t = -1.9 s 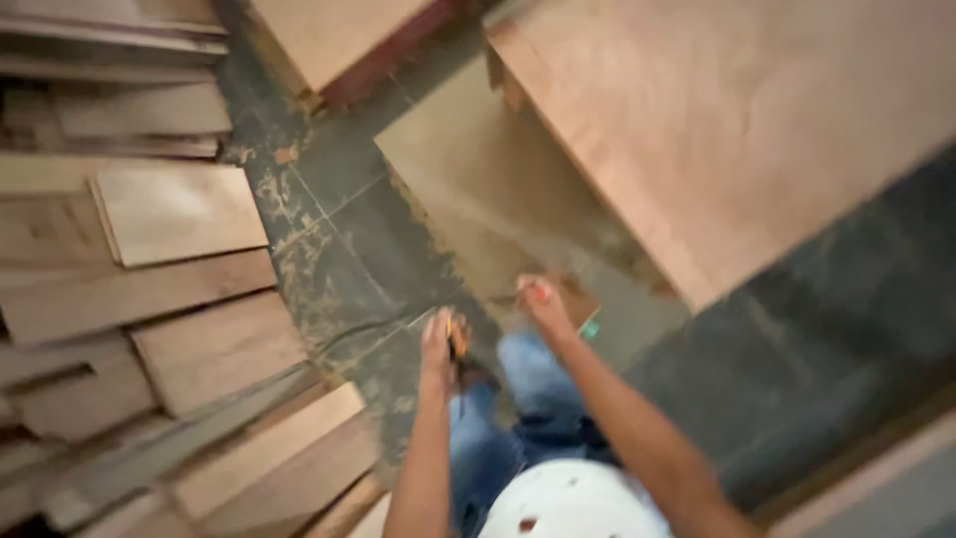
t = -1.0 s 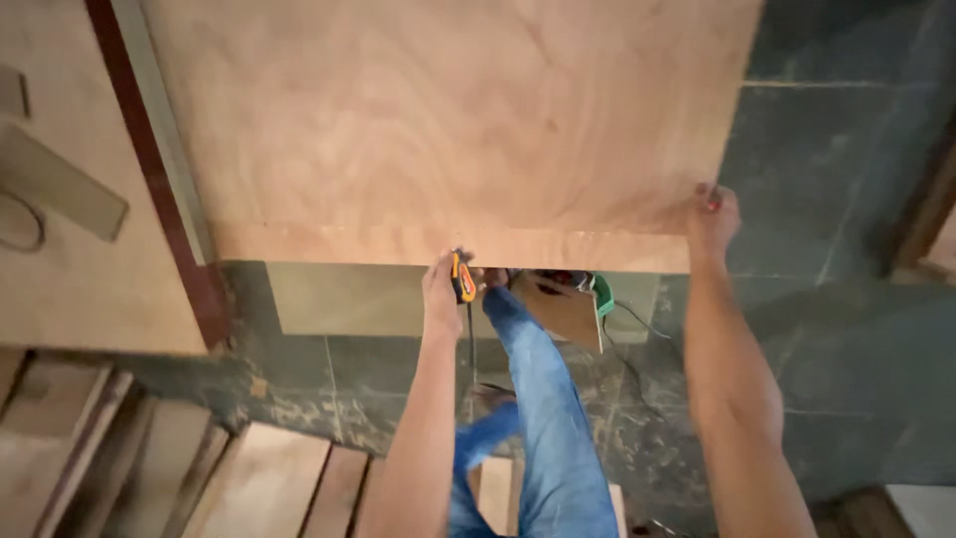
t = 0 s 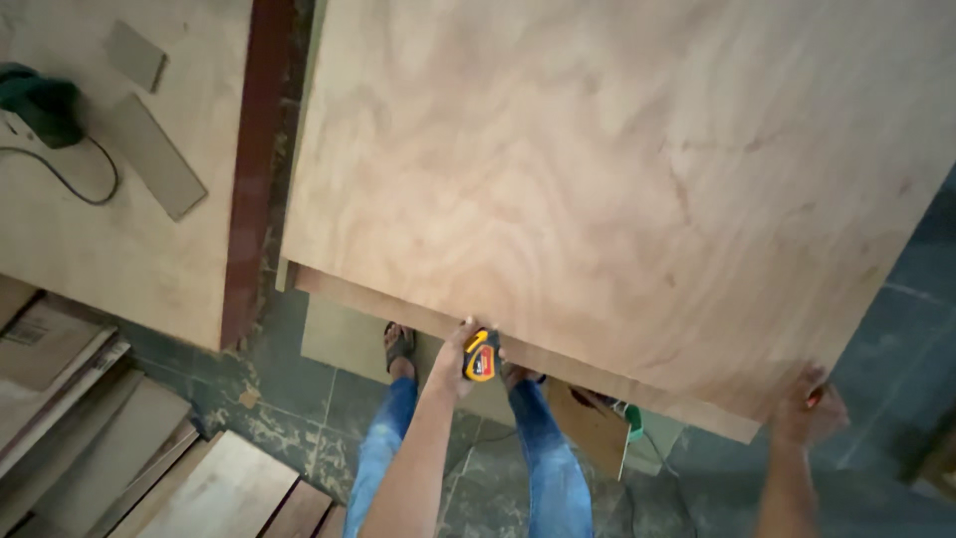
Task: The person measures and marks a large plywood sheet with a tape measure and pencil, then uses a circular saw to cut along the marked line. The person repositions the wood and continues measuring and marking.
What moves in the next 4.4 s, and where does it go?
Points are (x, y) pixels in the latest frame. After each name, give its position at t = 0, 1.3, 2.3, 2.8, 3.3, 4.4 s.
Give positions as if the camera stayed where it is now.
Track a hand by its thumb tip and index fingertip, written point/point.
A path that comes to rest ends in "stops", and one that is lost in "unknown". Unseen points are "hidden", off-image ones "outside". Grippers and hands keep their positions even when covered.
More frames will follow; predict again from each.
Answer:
yellow and black tape measure: (481, 356) (456, 406) (210, 508) outside outside outside
red pencil: (814, 396) (716, 455) outside outside hidden outside
large plywood sheet: (605, 157) (571, 193) (476, 118) stops
left hand: (470, 316)/(486, 326) (443, 373)/(462, 384) (227, 516)/(244, 515) outside (1, 320)/(37, 311) outside
right hand: (817, 357)/(803, 395) (702, 419)/(725, 428) outside outside (62, 507)/(78, 494) outside

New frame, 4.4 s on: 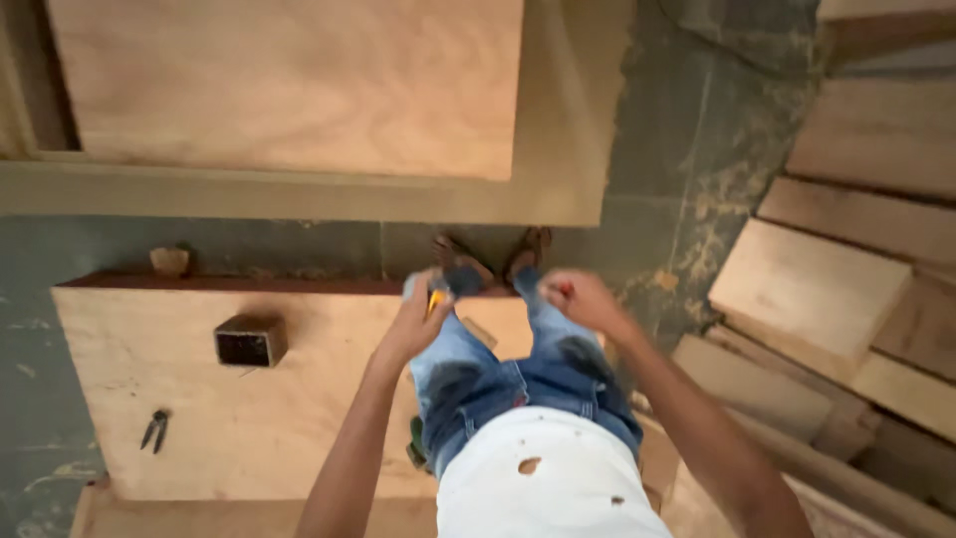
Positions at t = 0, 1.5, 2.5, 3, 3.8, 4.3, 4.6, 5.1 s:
yellow and black tape measure: (436, 299) (339, 171) (324, 175) (323, 175) (330, 173) stops
red pencil: (563, 288) (524, 180) (523, 176) (526, 179) (531, 177) (525, 183) stops
left hand: (450, 297)/(439, 270) (342, 173)/(339, 163) (448, 168)/(448, 167) (462, 172)/(458, 167) stops
right hand: (543, 292)/(547, 291) (510, 171)/(510, 164) (508, 170)/(509, 163) (510, 173)/(510, 166) stops

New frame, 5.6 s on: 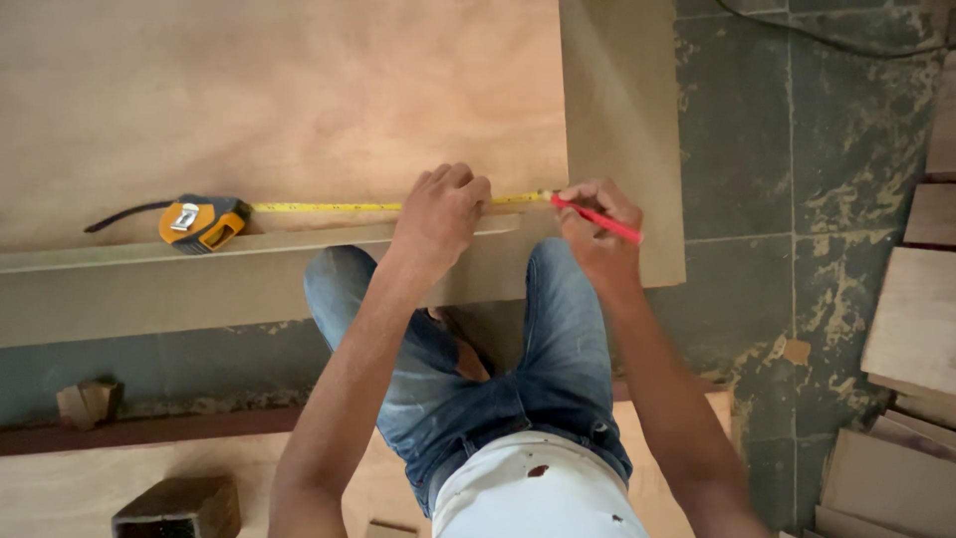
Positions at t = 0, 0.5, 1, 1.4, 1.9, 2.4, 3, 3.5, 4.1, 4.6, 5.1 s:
red pencil: (595, 217) (603, 208) (596, 212) (595, 213) (596, 213) (596, 211) (596, 212) (614, 224) (596, 206) (597, 206) (605, 202)

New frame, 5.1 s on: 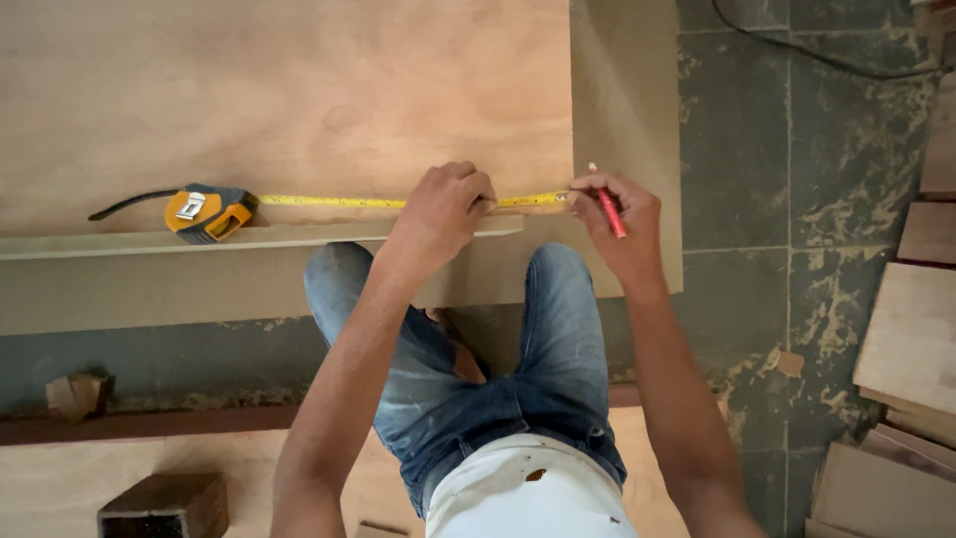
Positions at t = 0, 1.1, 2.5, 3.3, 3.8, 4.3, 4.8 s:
yellow and black tape measure: (209, 212) (211, 210) (231, 204) stops
left hand: (489, 202)/(485, 202) (483, 202)/(483, 202) (482, 185)/(483, 183) stops
right hand: (572, 195)/(573, 184) (573, 198)/(576, 188) (588, 172)/(577, 165) (572, 199)/(564, 187) stops

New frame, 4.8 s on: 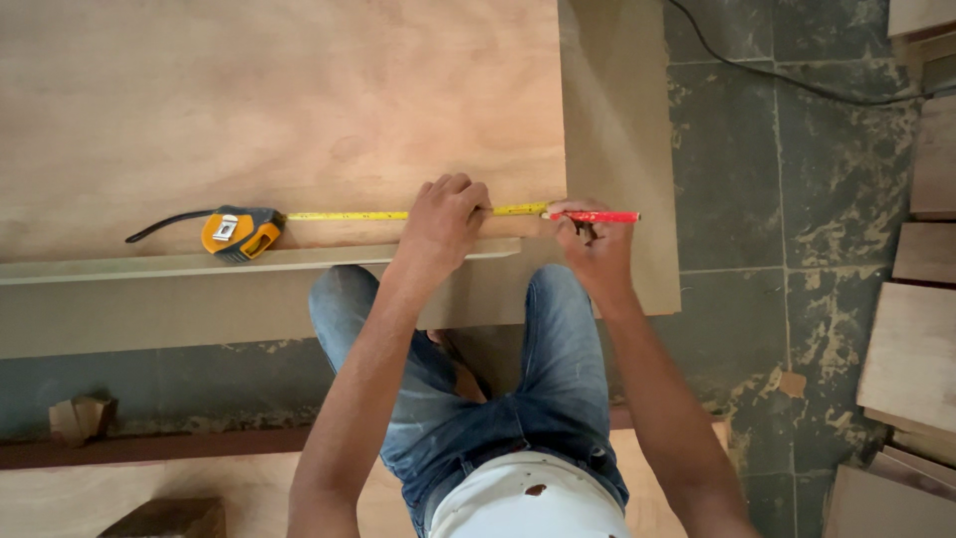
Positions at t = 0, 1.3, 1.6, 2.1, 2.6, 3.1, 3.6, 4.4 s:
yellow and black tape measure: (243, 232) (242, 233) (242, 233) (242, 235) (236, 228) (180, 223) outside outside
red pencil: (593, 217) (592, 218) (592, 217) (597, 218) (582, 226) (611, 170) outside outside
left hand: (481, 211)/(481, 208) (482, 209)/(481, 208) (479, 211)/(480, 210) (480, 211)/(480, 209) (393, 220)/(388, 179) (222, 240)/(191, 193) outside outside
right hand: (562, 223)/(555, 211) (561, 225)/(555, 216) (560, 226)/(554, 220) (568, 222)/(558, 217) (562, 214)/(556, 201) (577, 163)/(568, 145) outside outside

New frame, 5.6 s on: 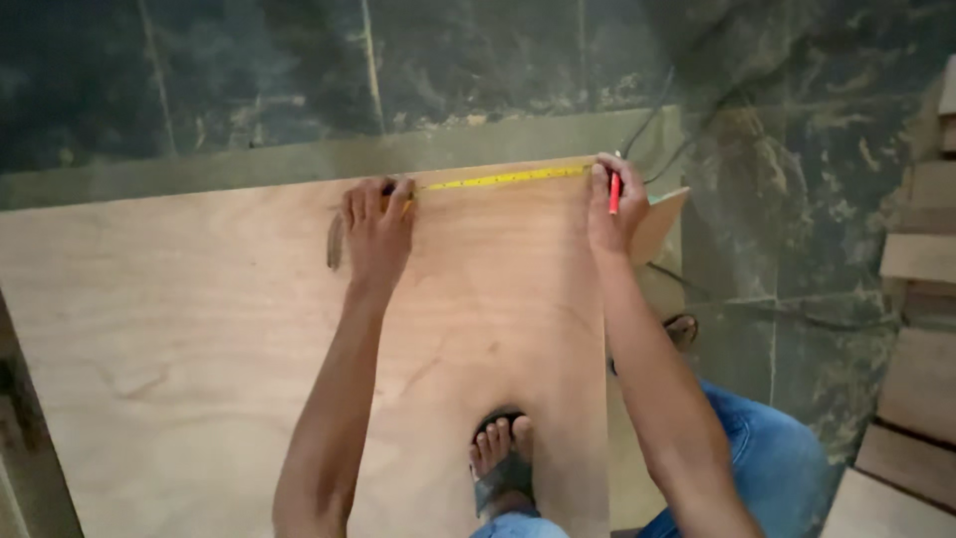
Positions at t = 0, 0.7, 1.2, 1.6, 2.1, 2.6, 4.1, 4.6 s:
yellow and black tape measure: (391, 196) (443, 213) stops
left hand: (409, 208)/(405, 186) (518, 185)/(523, 171) (527, 183)/(534, 169) stops
right hand: (596, 169)/(599, 162) (603, 168)/(607, 162) (605, 167)/(607, 157) (614, 183)/(614, 166) stops

